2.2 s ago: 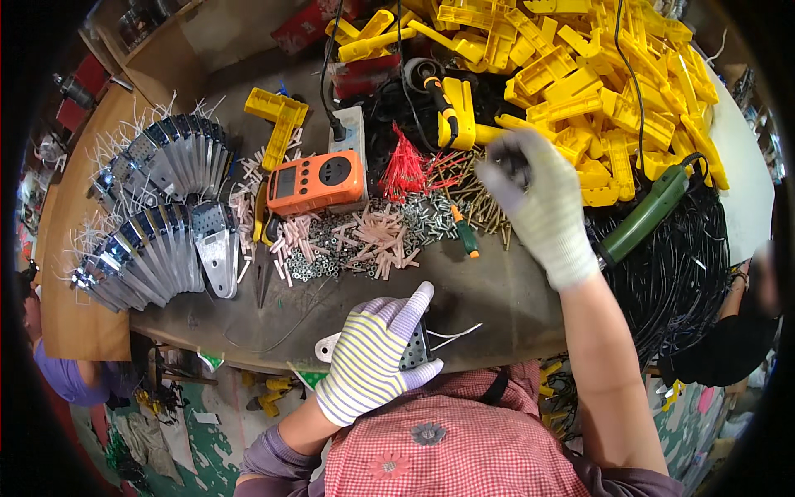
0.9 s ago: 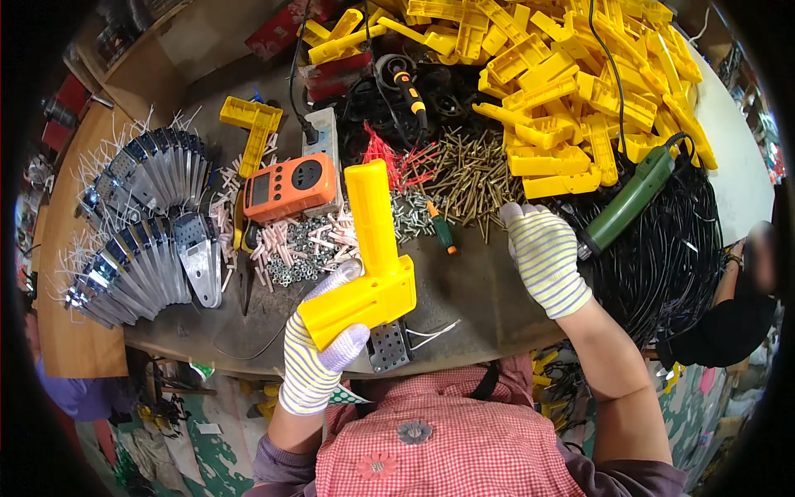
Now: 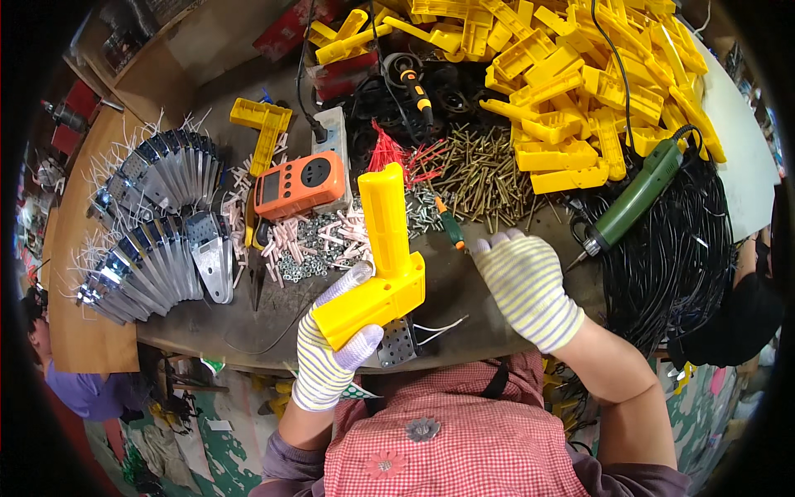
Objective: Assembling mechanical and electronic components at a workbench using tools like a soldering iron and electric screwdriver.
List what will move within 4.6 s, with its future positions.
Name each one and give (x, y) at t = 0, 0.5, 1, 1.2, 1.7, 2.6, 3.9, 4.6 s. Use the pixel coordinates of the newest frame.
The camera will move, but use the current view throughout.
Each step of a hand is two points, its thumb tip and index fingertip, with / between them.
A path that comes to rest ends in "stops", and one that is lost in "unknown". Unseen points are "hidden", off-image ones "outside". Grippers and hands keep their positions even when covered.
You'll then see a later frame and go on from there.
yellow plastic handle housing: (390, 276) (405, 282) (396, 282) (361, 280) (289, 304) (370, 274) (464, 324) (439, 315)
long brass screw: (503, 246) (455, 258) (419, 278) hidden hidden hidden hidden hidden
left hand: (380, 331)/(359, 271) (391, 342)/(371, 284) (381, 340)/(362, 281) (355, 334)/(328, 275) (290, 354)/(268, 307) (380, 330)/(343, 272) (425, 374)/(418, 281) (424, 364)/(405, 270)
right hand: (488, 259)/(491, 256) (465, 250)/(472, 215) (431, 286)/(424, 260) (380, 282)/(376, 244) (381, 295)/(370, 279) (390, 282)/(395, 246) (513, 341)/(496, 320) (471, 334)/(459, 305)

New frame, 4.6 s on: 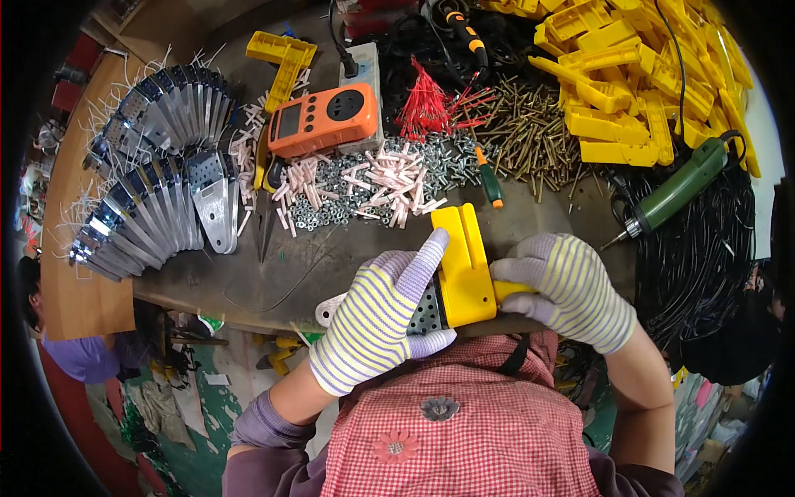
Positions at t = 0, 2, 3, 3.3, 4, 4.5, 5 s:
perforated metal heating plate with white leads: (416, 312) (415, 310) (384, 311) (384, 311) (412, 306) (419, 317) (418, 319)
green electric screwdriver: (677, 190) (605, 243) stops
small steel nut: hidden hidden hidden (394, 297) (420, 288) hidden hidden
left hand: (448, 335)/(442, 226) (452, 336)/(460, 223) (348, 245)/(338, 242) (394, 294)/(384, 289) (420, 300)/(413, 281) (414, 297)/(417, 276) (418, 295)/(420, 278)
right hand: (505, 307)/(496, 273) (658, 227)/(638, 193) (662, 231)/(646, 194) (661, 230)/(645, 195) (662, 233)/(648, 208) (654, 226)/(640, 203) (650, 231)/(641, 209)

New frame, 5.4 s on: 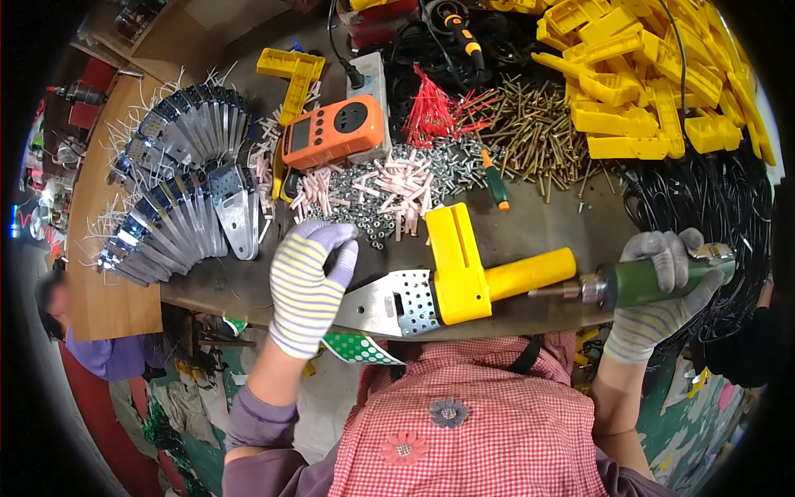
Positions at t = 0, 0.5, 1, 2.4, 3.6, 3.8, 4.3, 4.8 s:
yellow plastic handle housing: (466, 277) (466, 277) (466, 277) (466, 277) (466, 277) (466, 277) (466, 277) (465, 309)
perforated metal heating plate with white leads: (391, 304) (391, 304) (401, 293) (393, 284) (399, 296) (397, 301) (404, 292) (402, 306)
green electric screwdriver: (656, 278) (623, 289) (613, 280) (637, 276) (730, 183) stops
black power cord: hidden hidden hidden hidden (664, 242) (684, 231) (703, 241) (646, 133)
left hand: (355, 246)/(359, 232) (366, 253)/(369, 249) (424, 321)/(415, 316) (408, 321)/(404, 315) (382, 314)/(395, 299) (375, 308)/(384, 279) (402, 317)/(396, 261) (395, 317)/(408, 276)
right hand: (719, 272)/(697, 237) (687, 273)/(663, 250) (677, 258)/(651, 246) (699, 273)/(650, 228) (657, 262)/(667, 260) (691, 234)/(688, 247) (710, 249)/(714, 245) (666, 67)/(657, 29)

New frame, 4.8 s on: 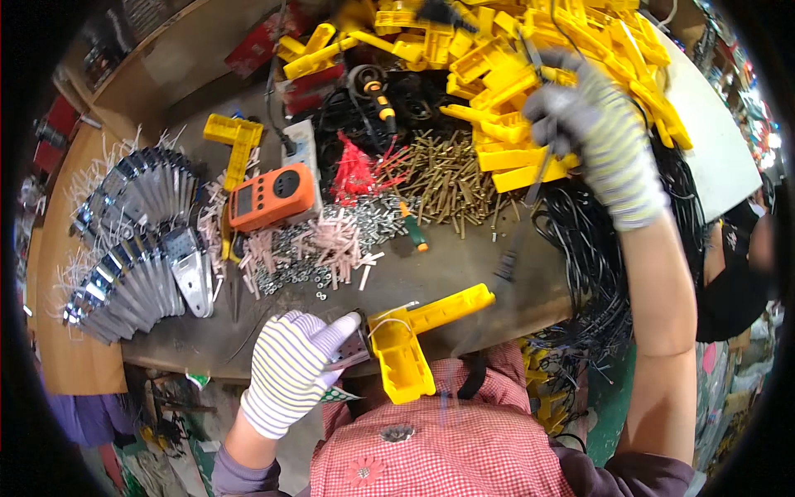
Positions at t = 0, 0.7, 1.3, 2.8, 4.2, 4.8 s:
yellow plastic handle housing: (404, 338) (386, 344) stops
perforated metal heating plate with white leads: (349, 345) (287, 335) stops
black power cord: (544, 162) (497, 207) (507, 191) (496, 196) (513, 201) (507, 200)
left hand: (344, 356)/(350, 318) (367, 282)/(357, 272) (364, 278)/(364, 269) (393, 311)/(391, 293) (387, 255)/(389, 245) unknown
right hand: (557, 101)/(554, 67) (434, 371)/(426, 356) (434, 300)/(435, 294) (430, 307)/(428, 299) (448, 301)/(449, 292) (434, 304)/(439, 292)

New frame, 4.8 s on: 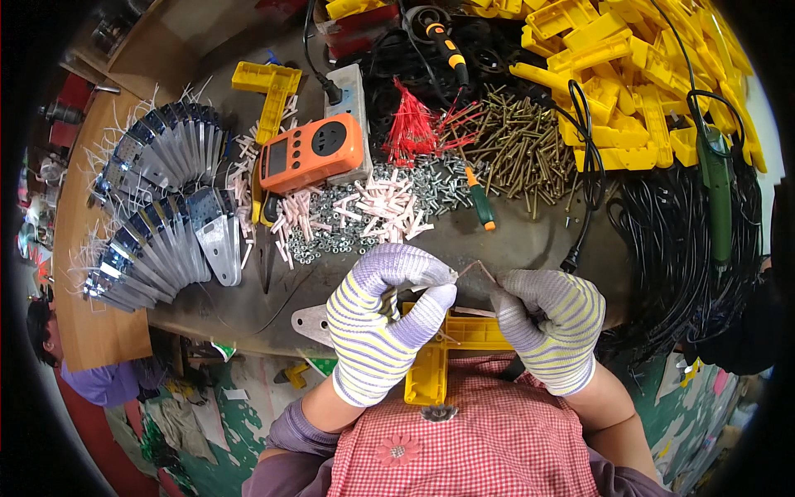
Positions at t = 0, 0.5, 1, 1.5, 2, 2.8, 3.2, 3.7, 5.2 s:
perforated metal heating plate with white leads: (319, 324) (319, 324) (319, 324) (319, 324) (319, 324) (319, 324) (319, 324) (319, 324) (371, 330)
black power cord: (591, 189) (597, 189) (596, 188) (589, 188) (589, 189) (587, 185) (588, 184) (600, 184) (574, 191)
pale pink insulating sleeve: hidden (457, 275) (463, 287) (469, 298) (475, 309) (490, 293) (525, 272) (565, 247) hidden
right hand: (492, 299)/(501, 286) (493, 302)/(489, 286) (493, 314)/(493, 295) (500, 321)/(492, 284) (483, 315)/(483, 302) (480, 308)/(483, 292) (493, 277)/(495, 271) (518, 261)/(514, 248) (433, 330)/(441, 318)

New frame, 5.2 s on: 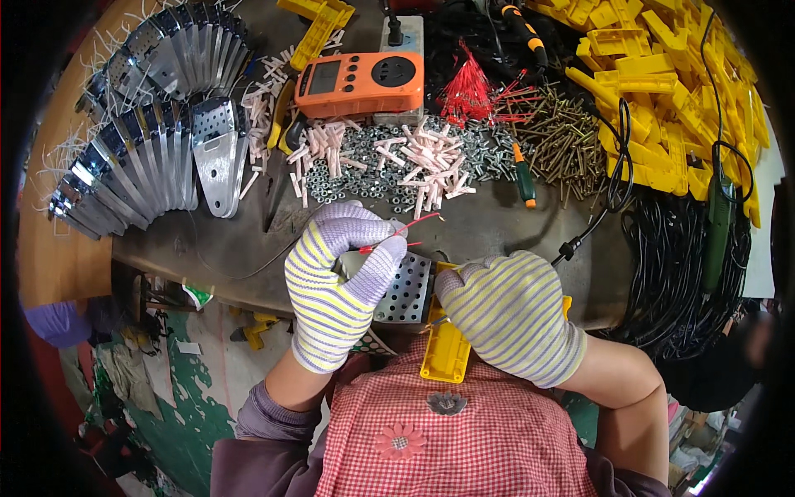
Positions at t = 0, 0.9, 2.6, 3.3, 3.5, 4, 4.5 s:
perforated metal heating plate with white leads: (396, 290) (333, 268) stops
black power cord: (617, 189) (610, 188) (607, 190) (611, 189) (610, 189) (592, 190) (592, 191)
indicator light with red leads: (400, 231) (467, 295) hidden (443, 292) stops
left hand: (396, 245)/(382, 237) (437, 318)/(451, 309) (468, 293)/(469, 285) (463, 295)/(456, 281) (464, 294)/(459, 284) (463, 299)/(465, 289) (463, 310)/(460, 295)
right hand: (455, 300)/(465, 288) (498, 294)/(498, 279) (496, 284)/(493, 277) (491, 305)/(500, 285) (497, 302)/(504, 284) (505, 301)/(515, 287) (492, 313)/(496, 311)

